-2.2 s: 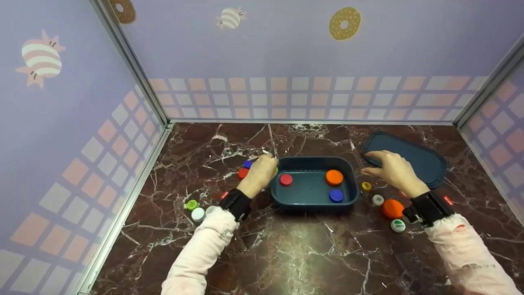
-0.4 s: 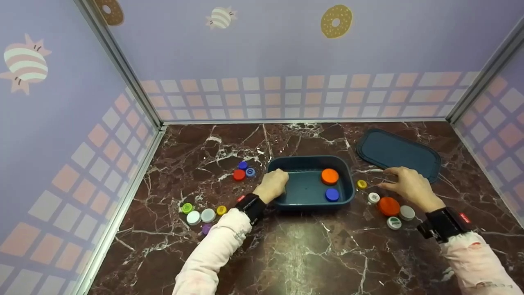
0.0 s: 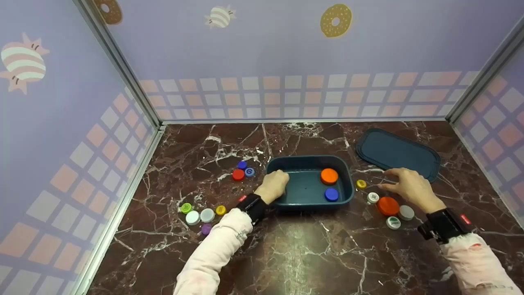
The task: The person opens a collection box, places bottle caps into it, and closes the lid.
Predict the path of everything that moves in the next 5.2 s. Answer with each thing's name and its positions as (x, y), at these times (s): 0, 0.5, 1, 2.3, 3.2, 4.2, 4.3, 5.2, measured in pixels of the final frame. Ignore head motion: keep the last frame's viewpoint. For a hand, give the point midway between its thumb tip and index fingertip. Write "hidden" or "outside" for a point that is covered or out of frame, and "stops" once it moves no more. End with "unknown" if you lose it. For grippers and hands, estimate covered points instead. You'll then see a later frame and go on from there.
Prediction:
pink bottle cap: hidden hidden (400, 187) (395, 188) (390, 183) (362, 164) (359, 163) (331, 169)
left hand: (279, 184) (281, 180) (282, 177) (277, 171) (257, 171) (239, 184) (238, 185) (233, 191)
right hand: (378, 177) (385, 176) (389, 179) (389, 186) (384, 179) (355, 161) (353, 161) (325, 166)

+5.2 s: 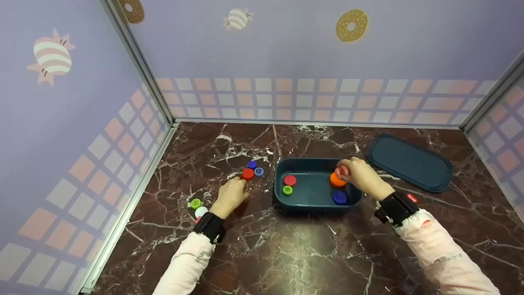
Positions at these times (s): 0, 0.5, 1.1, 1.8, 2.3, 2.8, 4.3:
pink bottle cap: (341, 172) (329, 173) (322, 175) stops
small yellow bottle cap: (230, 207) (230, 207) (230, 207) (231, 207) (231, 203) (238, 190) hidden
left hand: (242, 189) (237, 193) (229, 200) (226, 203) (226, 199) (234, 186) (286, 162)
right hand: (335, 169) (324, 171) (316, 170) (319, 172) (319, 168) (321, 165) (362, 165)

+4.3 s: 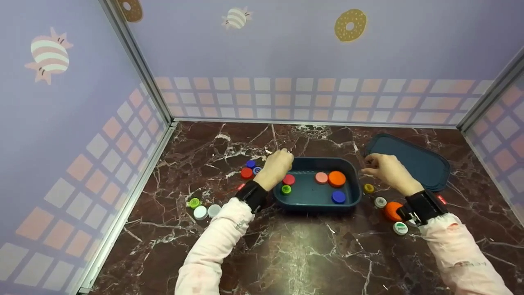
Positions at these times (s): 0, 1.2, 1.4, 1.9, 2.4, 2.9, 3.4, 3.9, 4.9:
large orange bottle cap: (394, 211) (394, 211) (394, 211) (394, 211) (394, 211) (393, 211) (393, 211) (393, 210) (389, 188)
left hand: (285, 161) (304, 161) (302, 163) (300, 170) (301, 169) (300, 164) (286, 154) (270, 152) (236, 168)
right hand: (360, 164) (388, 188) (391, 192) (392, 196) (390, 201) (388, 206) (388, 207) (387, 207) (384, 186)

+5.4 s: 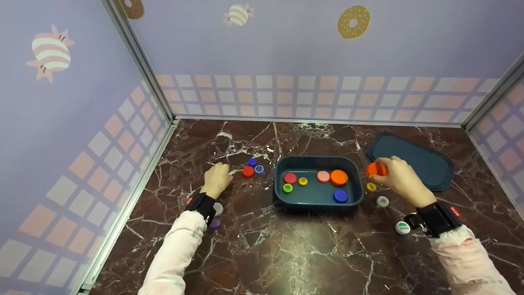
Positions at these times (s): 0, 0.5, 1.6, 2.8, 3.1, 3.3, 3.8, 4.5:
large orange bottle cap: (376, 170) (353, 171) (329, 182) (328, 189) stops
translucent gray bottle cap: (218, 208) (218, 208) (218, 208) (220, 209) (220, 208) (221, 205) (230, 198) (255, 181)
left hand: (226, 172) (221, 184) (214, 196) (218, 206) (217, 204) (217, 200) (226, 193) (250, 175)
right hand: (370, 168) (347, 168) (324, 179) (324, 175) (324, 174) (326, 171) (332, 166) (355, 159)

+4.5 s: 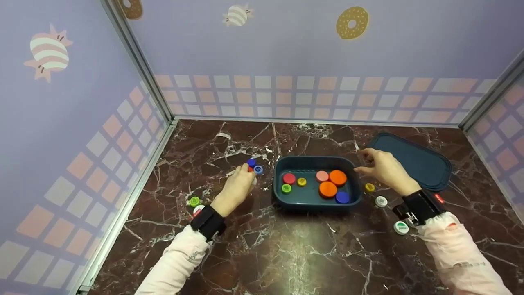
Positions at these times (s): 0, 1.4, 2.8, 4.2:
translucent gray bottle cap: (254, 181) hidden (292, 198) (288, 198)
left hand: (249, 175) (294, 185) (298, 186) (270, 168)
right hand: (354, 159) (382, 177) (369, 176) (362, 185)

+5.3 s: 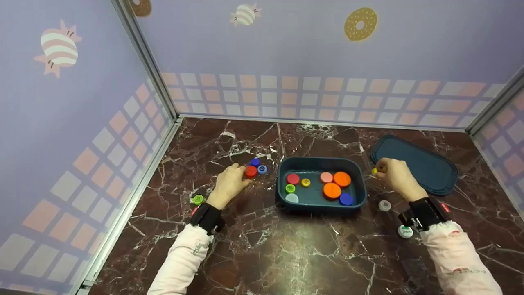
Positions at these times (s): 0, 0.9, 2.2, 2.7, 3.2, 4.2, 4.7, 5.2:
small yellow bottle cap: (375, 170) (344, 183) (336, 200) stops
white bottle cap: hidden hidden hidden hidden hidden (265, 171) (288, 175) hidden
left hand: (245, 175) (228, 184) (211, 196) (208, 197) (213, 193) (260, 169) (283, 169) (298, 179)
right hand: (371, 170) (336, 185) (332, 192) (335, 188) (337, 180) (352, 170) (363, 173) (374, 179)

